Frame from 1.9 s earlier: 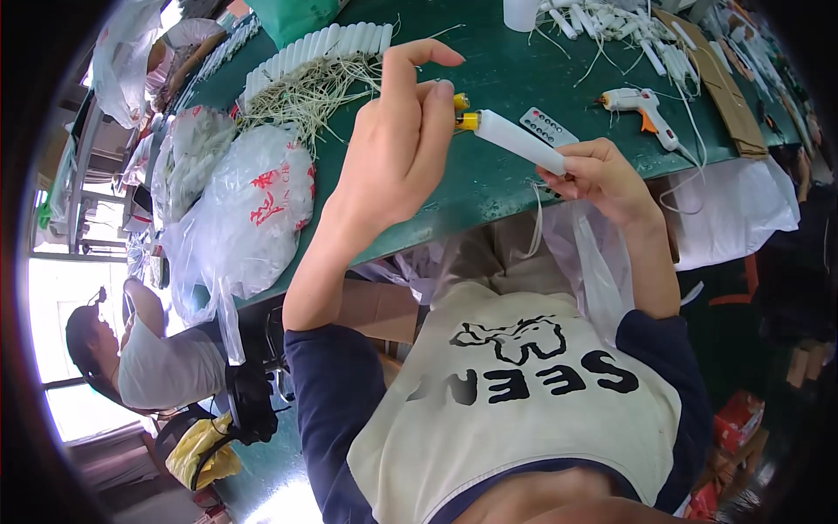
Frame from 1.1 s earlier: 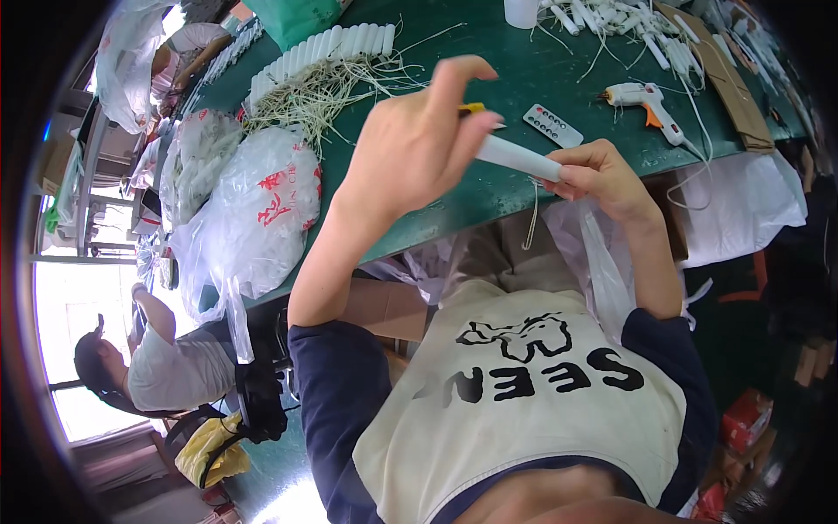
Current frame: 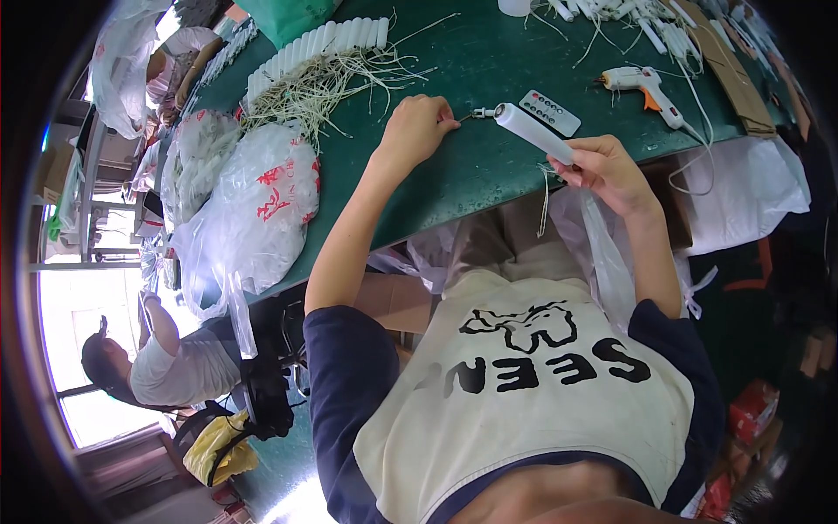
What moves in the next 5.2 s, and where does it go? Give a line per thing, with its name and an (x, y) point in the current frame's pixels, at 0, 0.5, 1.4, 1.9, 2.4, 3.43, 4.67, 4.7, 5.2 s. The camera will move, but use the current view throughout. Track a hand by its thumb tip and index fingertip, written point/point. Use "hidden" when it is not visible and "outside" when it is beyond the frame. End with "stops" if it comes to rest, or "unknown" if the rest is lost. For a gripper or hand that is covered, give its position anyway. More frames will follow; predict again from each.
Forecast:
white LED candle tube with wire: (534, 132) (549, 132) (549, 150) (527, 164) (507, 171) (507, 172) (530, 130) (528, 131) (491, 121)
wooden stick with white flame-shaped tip: (471, 114) (492, 81) (521, 124) (516, 144) (494, 152) (493, 149) (460, 114) (457, 120) hidden
left hand: (457, 121)/(446, 116) (475, 96)/(475, 112) (517, 123)/(545, 132) (507, 150)/(523, 155) (488, 160)/(504, 164) (487, 161)/(503, 164) (451, 121)/(457, 119) (449, 126)/(452, 122) (462, 81)/(495, 106)
right hand: (572, 155)/(550, 154) (584, 156)/(561, 153) (582, 165)/(555, 159) (550, 116)/(554, 93) (546, 123)/(551, 102) (545, 103)/(551, 127) (535, 150)/(529, 124) (535, 149)/(528, 123) (528, 121)/(503, 98)

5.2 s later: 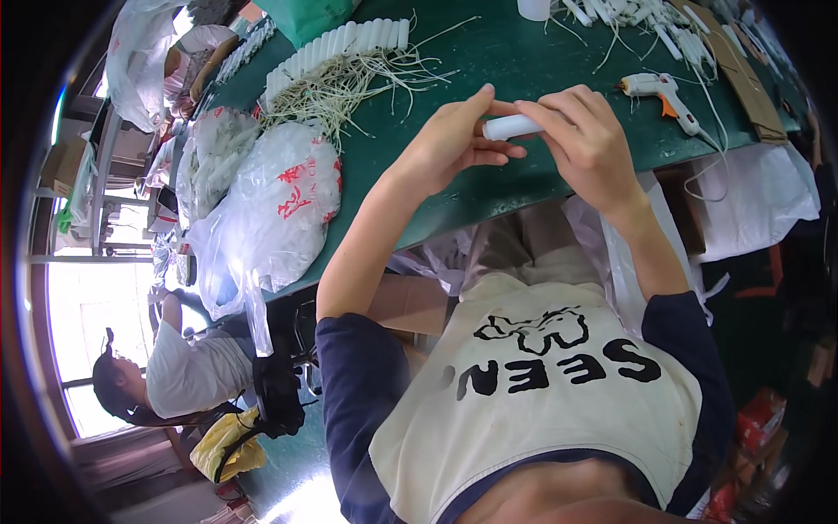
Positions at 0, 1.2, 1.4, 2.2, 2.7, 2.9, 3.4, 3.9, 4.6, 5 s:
white LED candle tube with wire: (516, 126) (509, 88) (441, 48) (352, 26) hidden hidden hidden hidden hidden hidden
white LED candle tube with wire: hidden hidden hidden hidden hidden hidden hidden (571, 10) (568, 51) (559, 118)
pair of yellow batteries: hidden (472, 92) hidden hidden hidden hidden (393, 23) (405, 34) (407, 46) (482, 72)
left hand: (488, 86)/(519, 111) (512, 92)/(515, 84) (434, 32)/(447, 44) (368, 26)/(337, 34) (357, 38)/(331, 36) (345, 10)/(325, 19) (389, 8)/(394, 12) (404, 19)/(413, 27) (405, 38)/(410, 36) (469, 40)/(480, 51)
right hand: (552, 126)/(528, 103) (514, 112)/(529, 57) (534, 94)/(552, 37) (579, 106)/(578, 92) (600, 98)/(600, 91) (656, 65)/(656, 64) (626, 18)/(627, 16) (572, 24)/(577, 19) outside (564, 125)/(544, 111)

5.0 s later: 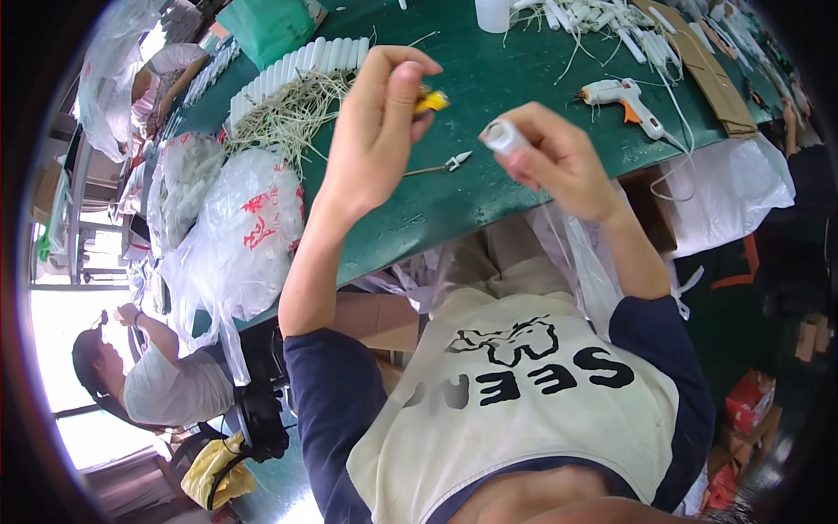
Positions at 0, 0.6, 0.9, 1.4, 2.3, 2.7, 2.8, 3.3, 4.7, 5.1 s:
white LED candle tube with wire: (511, 141) (507, 168) (508, 164) (497, 175) (515, 169) (516, 172) (517, 174) (526, 174) (516, 195) (509, 206)
wooden stick with white flame-shaped tip: (436, 169) (436, 169) (436, 169) (436, 169) (436, 169) (450, 168) (467, 147) (519, 154) (507, 183) (501, 195)
pair of yellow batteries: (431, 101) (455, 132) (467, 148) (469, 162) hidden hidden hidden hidden hidden hidden
left hand: (415, 69)/(429, 77) (491, 124)/(480, 104) (465, 124)/(473, 87) (459, 136)/(493, 104) (434, 156)/(428, 137) (428, 163)/(424, 159) (442, 150)/(442, 150) (490, 154)/(488, 163) (498, 187)/(520, 188) (491, 201)/(506, 202)
right hand: (515, 149)/(495, 135) (488, 180)/(485, 153) (495, 179)/(492, 152) (487, 190)/(486, 164) (502, 181)/(502, 158) (505, 186)/(506, 162) (505, 188)/(506, 164) (511, 186)/(516, 160) (510, 204)/(516, 171) (522, 132)/(535, 112)

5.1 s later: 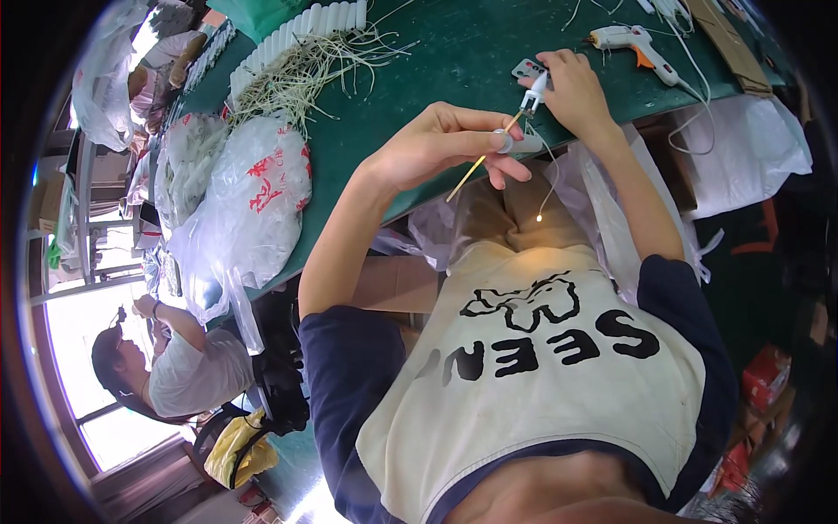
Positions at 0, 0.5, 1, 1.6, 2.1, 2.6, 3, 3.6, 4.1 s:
white LED candle tube with wire: (520, 143) (508, 152) (513, 143) (509, 142) (508, 136) (522, 113) (534, 106) (524, 92) (496, 55)
wooden stick with white flame-shaped tip: (509, 126) (501, 134) (503, 126) (498, 121) (495, 106) (466, 75) stops
small white remote control: (532, 73) (539, 85) (556, 95) (533, 72) (549, 79) stops
pair of yellow batteries: hidden hidden hidden hidden hidden hidden hidden (474, 105) (428, 84)
left hand: (500, 137)/(517, 140) (491, 148)/(508, 150) (494, 137)/(509, 142) (488, 133)/(506, 135) (484, 119)/(510, 124) (457, 81)/(460, 79) (468, 75)/(469, 75) (479, 75)/(492, 108) (420, 49)/(453, 89)
right hand: (530, 77)/(543, 57) (531, 69)/(529, 65) (540, 70)/(534, 76) (532, 64)/(538, 57) (532, 152)/(509, 124) (532, 132)/(523, 110) (551, 116)/(539, 90) (558, 93)/(536, 70) (517, 70)/(507, 44)

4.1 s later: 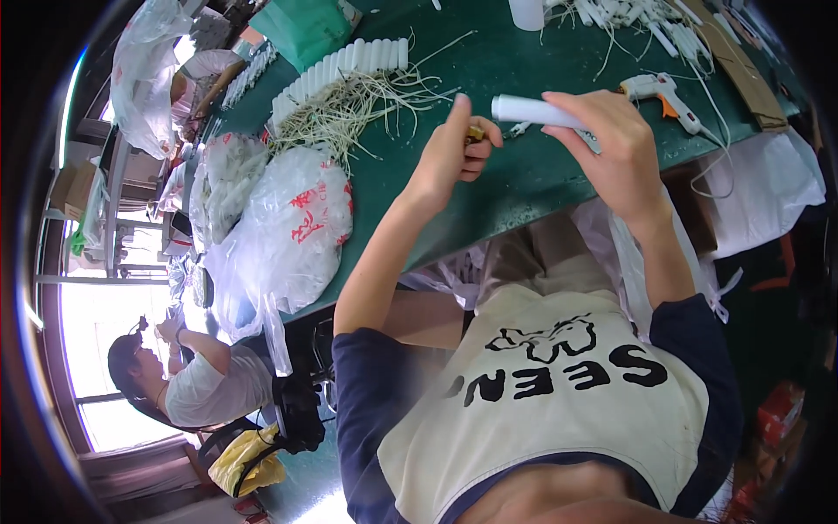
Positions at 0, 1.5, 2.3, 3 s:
white LED candle tube with wire: (540, 113) (364, 46) hidden hidden
pair of yellow batteries: (474, 134) hidden (356, 22) (377, 83)
left hand: (468, 99)/(497, 140) (372, 50)/(345, 55) (381, 10)/(352, 24) (407, 64)/(385, 80)
right hand: (558, 128)/(551, 103) (610, 119)/(608, 106) (719, 73)/(719, 70) (662, 44)/(662, 38)

